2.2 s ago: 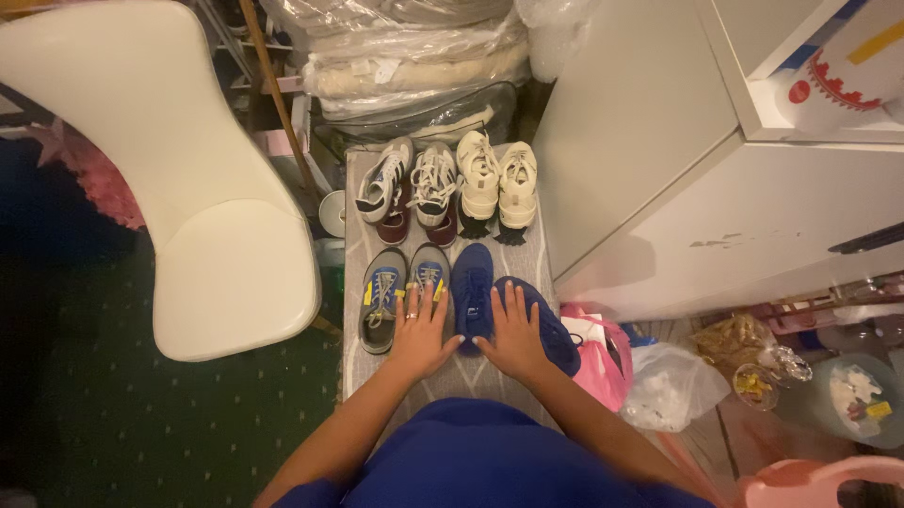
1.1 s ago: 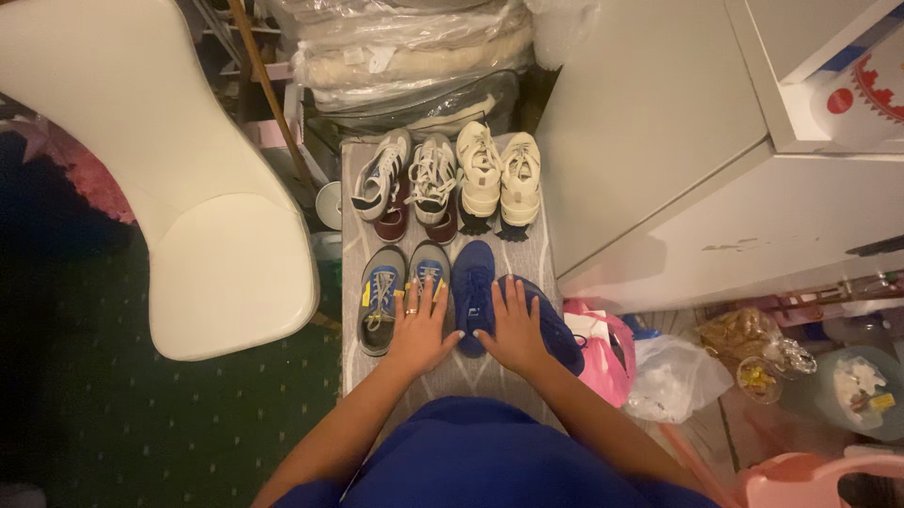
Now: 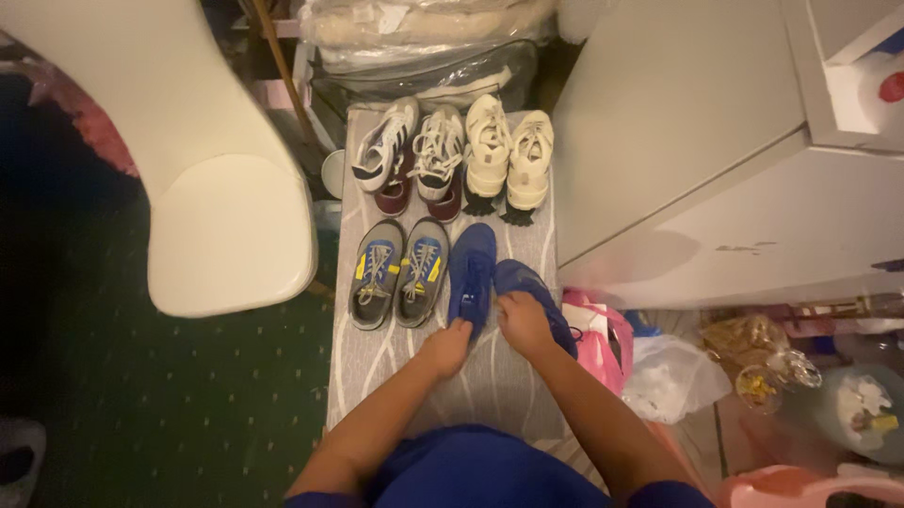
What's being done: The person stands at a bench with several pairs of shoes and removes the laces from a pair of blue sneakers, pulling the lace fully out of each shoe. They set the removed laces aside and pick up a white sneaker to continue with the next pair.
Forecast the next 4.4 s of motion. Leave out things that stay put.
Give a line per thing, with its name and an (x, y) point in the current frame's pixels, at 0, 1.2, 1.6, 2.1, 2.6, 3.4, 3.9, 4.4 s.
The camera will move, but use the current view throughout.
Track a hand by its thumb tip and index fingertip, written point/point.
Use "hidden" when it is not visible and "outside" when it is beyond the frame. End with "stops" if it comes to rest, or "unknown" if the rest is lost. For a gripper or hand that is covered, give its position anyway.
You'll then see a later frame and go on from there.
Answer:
blue sneaker: (470, 278) (471, 315) (464, 314) (467, 309) (465, 318) (465, 318) (463, 310) (471, 311)
blue shoelace: (473, 277) (473, 318) (459, 295) (462, 298) (460, 306) (461, 305) (456, 302) (466, 289)
left hand: (463, 340)/(468, 326) (472, 319)/(478, 319) (463, 320)/(462, 322) (465, 322)/(473, 314) (470, 324)/(465, 326) (386, 285)/(369, 280) (484, 361)/(464, 344) (483, 359)/(465, 369)
right hand: (499, 312)/(495, 298) (478, 322)/(492, 333) (487, 261)/(474, 258) (474, 329)/(471, 318) (478, 341)/(489, 318) (545, 285)/(560, 270) (468, 316)/(475, 316) (489, 283)/(491, 279)

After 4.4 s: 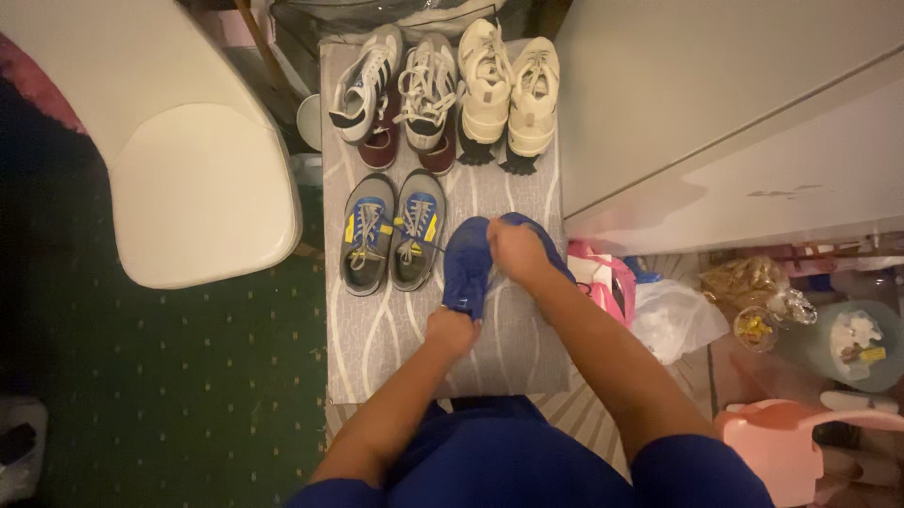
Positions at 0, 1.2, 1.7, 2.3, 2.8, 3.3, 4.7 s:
blue sneaker: (466, 271) (462, 274) (466, 276) (469, 282) (468, 281) (468, 278) (469, 290)
left hand: (481, 321)/(461, 331) (456, 295)/(447, 294) (455, 292)/(448, 292) (455, 303)/(450, 300) (465, 294)/(454, 284) (462, 296)/(456, 291) (460, 311)/(454, 302)
right hand: (487, 240)/(489, 236) (473, 236)/(471, 235) (493, 224)/(493, 221) (462, 257)/(466, 257) (469, 289)/(464, 275) (478, 260)/(482, 257) (472, 242)/(469, 237)

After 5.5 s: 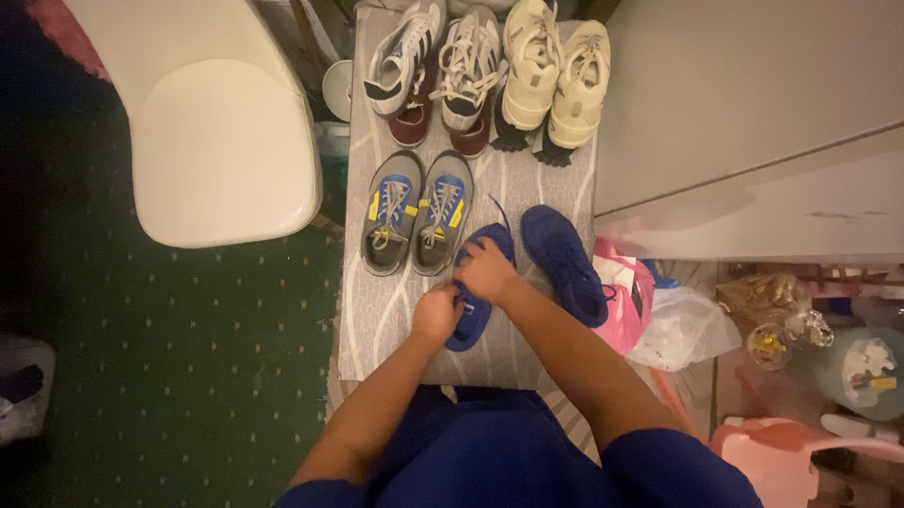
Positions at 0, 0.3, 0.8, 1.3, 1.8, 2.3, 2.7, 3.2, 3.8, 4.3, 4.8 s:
blue shoelace: (482, 262) (486, 258) (495, 267) (494, 276) (493, 270) (495, 272) (493, 277) (498, 277) (496, 276) stops
left hand: (461, 305)/(457, 295) (459, 308)/(456, 295) (478, 308)/(467, 300) (493, 309)/(484, 305) (488, 308)/(481, 304) (488, 306)/(479, 304) (486, 307)/(478, 304) stops
right hand: (464, 277)/(462, 275) (496, 218)/(490, 215) (500, 282)/(505, 282) (488, 290)/(495, 289) (488, 266)/(499, 271) (502, 270)/(507, 270) (486, 289)/(489, 295) (519, 237)/(514, 246) (486, 291)/(483, 293) (509, 269)/(509, 271) (501, 238)/(506, 239)

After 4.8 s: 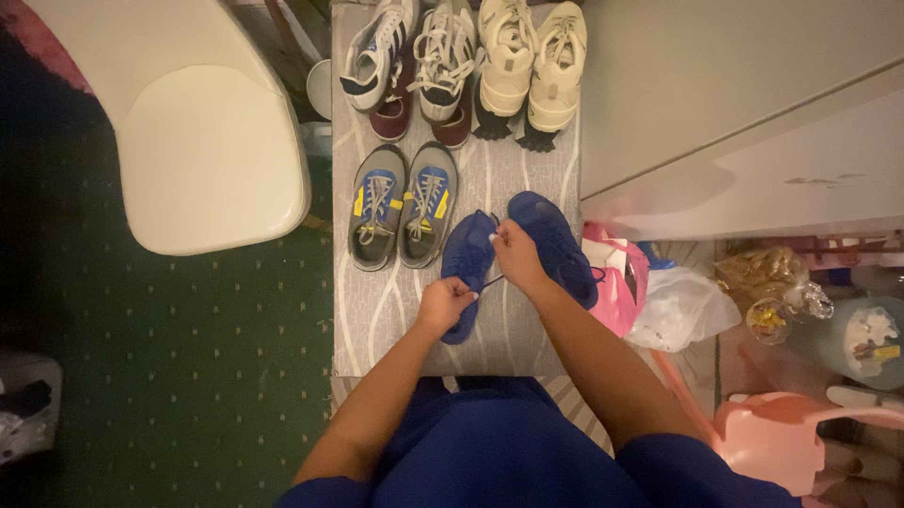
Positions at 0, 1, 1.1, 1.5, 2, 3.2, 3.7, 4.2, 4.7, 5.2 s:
blue shoelace: (482, 265) (486, 271) (488, 269) (481, 260) (473, 260) (472, 283) (470, 285) (465, 271) (463, 276) (473, 273)
left hand: (476, 294)/(467, 292) (463, 287)/(476, 278) (465, 288)/(474, 280) (461, 298)/(450, 272) (447, 295)/(442, 280) (451, 282)/(458, 261) (463, 277)/(458, 268) (416, 266)/(407, 273) (466, 308)/(464, 297) (475, 302)/(465, 301)
right hand: (489, 231)/(495, 230) (489, 294)/(492, 296) (498, 288)/(498, 290) (474, 268)/(452, 249) (450, 271)/(447, 271) (474, 296)/(483, 300) (474, 295)/(477, 296) (476, 273)/(476, 268) (467, 271)/(469, 272) (480, 242)/(481, 245)

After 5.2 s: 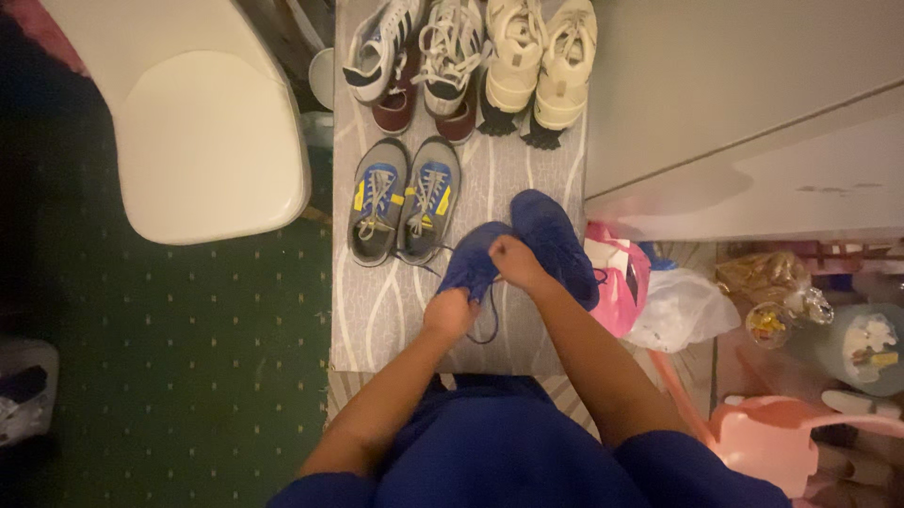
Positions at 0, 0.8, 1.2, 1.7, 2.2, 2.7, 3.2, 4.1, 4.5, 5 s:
left hand: (477, 301)/(467, 300) (477, 306)/(469, 307) (477, 306)/(468, 306) (477, 304)/(469, 306) (479, 304)/(469, 303) (477, 308)/(467, 311) (478, 300)/(466, 305) (479, 293)/(469, 297) (471, 279)/(463, 284) (476, 287)/(472, 270)
right hand: (483, 242)/(485, 244) (485, 275)/(498, 279) (496, 253)/(504, 257) (478, 271)/(486, 280) (479, 274)/(485, 289) (490, 266)/(497, 281) (527, 218)/(527, 230) (526, 220)/(528, 229) (491, 244)/(492, 244) (476, 269)/(486, 277)

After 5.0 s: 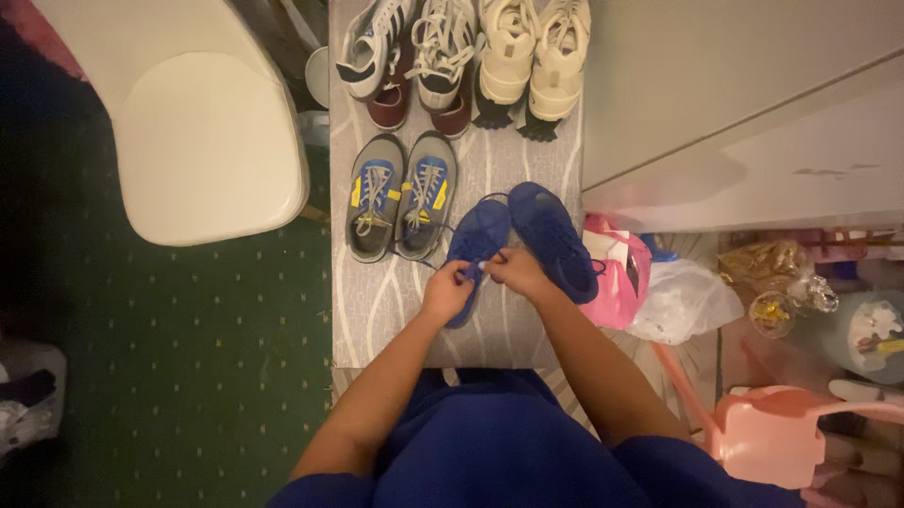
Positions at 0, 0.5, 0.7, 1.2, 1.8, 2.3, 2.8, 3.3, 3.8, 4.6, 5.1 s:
blue shoelace: (477, 255) (483, 250) (476, 243) (465, 263) (469, 253) (468, 254) (465, 246) (459, 244) (458, 248) (468, 234) (465, 236)
left hand: (475, 277)/(471, 260) (480, 281)/(476, 264) (465, 278)/(452, 265) (457, 279)/(453, 258) (454, 277)/(454, 270) (451, 284)/(451, 273) (448, 290)/(451, 282) stops
right hand: (474, 259)/(485, 267) (494, 258)/(507, 244) (489, 236)/(505, 209) (467, 282)/(472, 283) (467, 235)/(471, 232) (460, 254)/(463, 253) (467, 227)/(467, 225) (452, 245)/(455, 243) (437, 253)/(430, 247) (476, 188)/(480, 193) (454, 264)/(457, 264)

